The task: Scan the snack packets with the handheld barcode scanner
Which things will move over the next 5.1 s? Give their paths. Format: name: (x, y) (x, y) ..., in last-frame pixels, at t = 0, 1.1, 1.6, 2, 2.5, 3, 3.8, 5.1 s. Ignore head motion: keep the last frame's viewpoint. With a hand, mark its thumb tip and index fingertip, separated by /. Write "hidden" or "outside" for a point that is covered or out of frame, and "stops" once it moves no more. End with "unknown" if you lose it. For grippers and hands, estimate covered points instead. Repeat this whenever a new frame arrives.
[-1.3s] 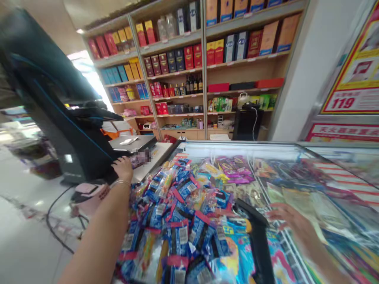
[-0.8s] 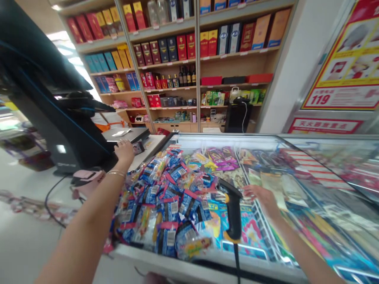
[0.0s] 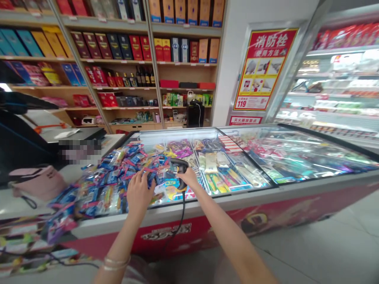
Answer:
black and yellow barcode scanner: (182, 172) (208, 174) (188, 168) (187, 159) (185, 159) (185, 161) (185, 161) (280, 168)
clear snack packet with yellow filling: (155, 196) (159, 194) (154, 197) (149, 150) (160, 149) (160, 151) (160, 152) (256, 157)
left hand: (153, 179)/(150, 172) (160, 196)/(156, 184) (157, 200)/(155, 197) (153, 148)/(147, 144) (165, 153)/(164, 150) (164, 154)/(162, 151) (164, 155)/(162, 153) (250, 161)/(248, 153)
right hand: (177, 175)/(180, 173) (204, 170)/(204, 172) (185, 160)/(183, 165) (185, 153)/(183, 159) (180, 156)/(181, 160) (179, 158)/(180, 163) (179, 159)/(181, 165) (279, 161)/(276, 163)

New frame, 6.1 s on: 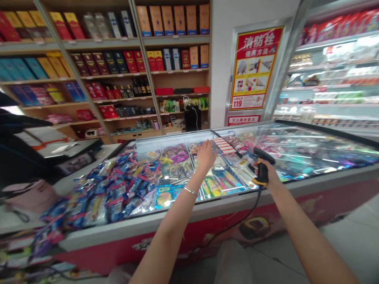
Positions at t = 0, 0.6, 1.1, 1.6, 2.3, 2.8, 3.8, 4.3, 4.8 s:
black and yellow barcode scanner: hidden (175, 162) (161, 172) (160, 176) (157, 179) (159, 176) (158, 178) (158, 178) (161, 174)
blue and pink snack packet: hidden hidden (115, 160) (116, 154) (109, 161) (125, 160) hidden hidden (124, 159)
left hand: (215, 151)/(212, 142) (122, 157)/(119, 153) (122, 159)/(120, 159) (116, 152)/(116, 153) (99, 156)/(114, 153) (128, 155)/(126, 151) unknown

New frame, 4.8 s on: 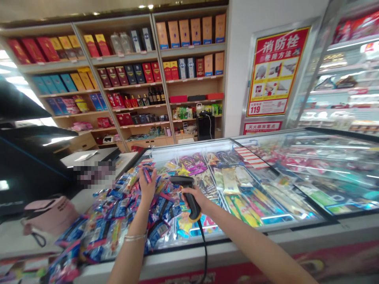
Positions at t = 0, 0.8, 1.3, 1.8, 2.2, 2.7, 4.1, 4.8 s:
black and yellow barcode scanner: (189, 196) (328, 202) (322, 199) (323, 199) (272, 200) (197, 235) (182, 240) (183, 235)
blue and pink snack packet: (147, 174) (277, 176) (290, 190) (288, 195) stops
left hand: (155, 170)/(151, 168) (275, 185)/(282, 179) (305, 201)/(293, 183) (280, 186)/(276, 175) (199, 186)/(200, 180) (158, 208)/(154, 200) (158, 215)/(154, 201) (161, 213)/(159, 202)
right hand: (183, 191)/(183, 194) (319, 193)/(319, 196) (316, 192)/(317, 193) (317, 192)/(318, 192) (266, 195)/(266, 196) (189, 229)/(189, 230) (178, 248)/(181, 254) (178, 244)/(180, 249)

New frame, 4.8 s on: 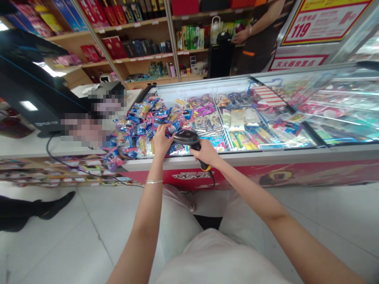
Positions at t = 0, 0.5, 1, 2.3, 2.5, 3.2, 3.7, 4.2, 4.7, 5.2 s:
black and yellow barcode scanner: (194, 145) (193, 143) (194, 142) (320, 132) (320, 133) (269, 133) (204, 139) (190, 136) (191, 135) (194, 132)
blue and pink snack packet: (171, 130) (171, 131) (171, 129) (290, 123) (292, 124) (283, 128) (283, 128) hidden hidden hidden
blue and pink snack packet: hidden hidden hidden hidden hidden hidden hidden (158, 138) (159, 134) (145, 113)
left hand: (174, 133)/(171, 125) (173, 134)/(171, 126) (173, 133)/(171, 125) (284, 122)/(285, 118) (284, 124)/(286, 120) (227, 119)/(230, 112) (159, 126)/(160, 120) (162, 133)/(156, 126) (163, 130)/(159, 133) (150, 114)/(150, 117)
right hand: (191, 149)/(192, 153) (190, 149)/(191, 152) (191, 147)/(193, 149) (319, 126)/(318, 128) (318, 126)/(317, 128) (264, 127)/(264, 127) (197, 134)/(198, 136) (184, 132)/(183, 135) (186, 130)/(184, 134) (191, 125)/(186, 129)

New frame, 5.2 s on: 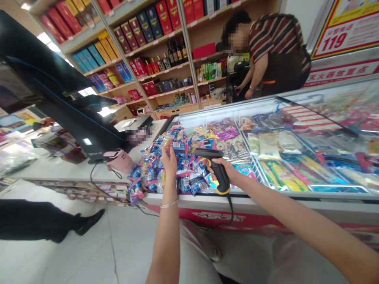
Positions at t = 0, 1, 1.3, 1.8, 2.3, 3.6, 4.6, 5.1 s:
black and yellow barcode scanner: (217, 168) (217, 170) (217, 170) (218, 169) (298, 169) outside (254, 148) (220, 155)
blue and pink snack packet: (168, 146) (184, 153) (185, 152) (186, 152) (210, 141) (339, 156) (318, 152) (318, 152)
left hand: (172, 147)/(172, 150) (181, 153)/(180, 161) (180, 154)/(181, 160) (180, 153)/(180, 160) (203, 140)/(201, 148) (330, 154)/(321, 143) (206, 140)/(207, 131) (193, 145)/(191, 139)
right hand: (213, 161)/(208, 165) (211, 161)/(209, 170) (211, 160)/(208, 169) (212, 160)/(209, 168) (293, 157)/(285, 168) outside (248, 138)/(245, 144) (212, 147)/(212, 154)

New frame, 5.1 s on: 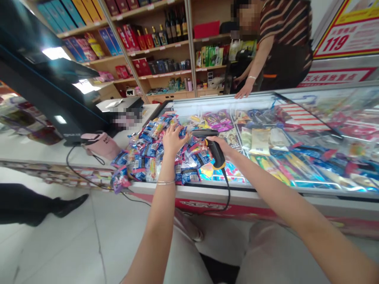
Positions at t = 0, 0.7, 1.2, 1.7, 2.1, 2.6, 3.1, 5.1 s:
black and yellow barcode scanner: (214, 146) (211, 151) (211, 153) (211, 156) (211, 156) (211, 156) (212, 152) (378, 149)
blue and pink snack packet: (179, 133) (177, 133) (175, 136) (176, 137) (176, 137) (176, 138) (176, 136) (304, 142)
left hand: (186, 133)/(184, 127) (179, 130)/(179, 129) (174, 130)/(179, 130) (170, 129)/(178, 130) (170, 129)/(178, 130) (170, 129)/(178, 130) (169, 128)/(177, 129) (301, 134)/(302, 127)
right hand: (206, 137)/(206, 144) (204, 142)/(203, 148) (204, 143)/(203, 150) (202, 147)/(203, 154) (202, 147)/(203, 154) (202, 148)/(203, 155) (206, 143)/(206, 150) (377, 135)/(359, 139)

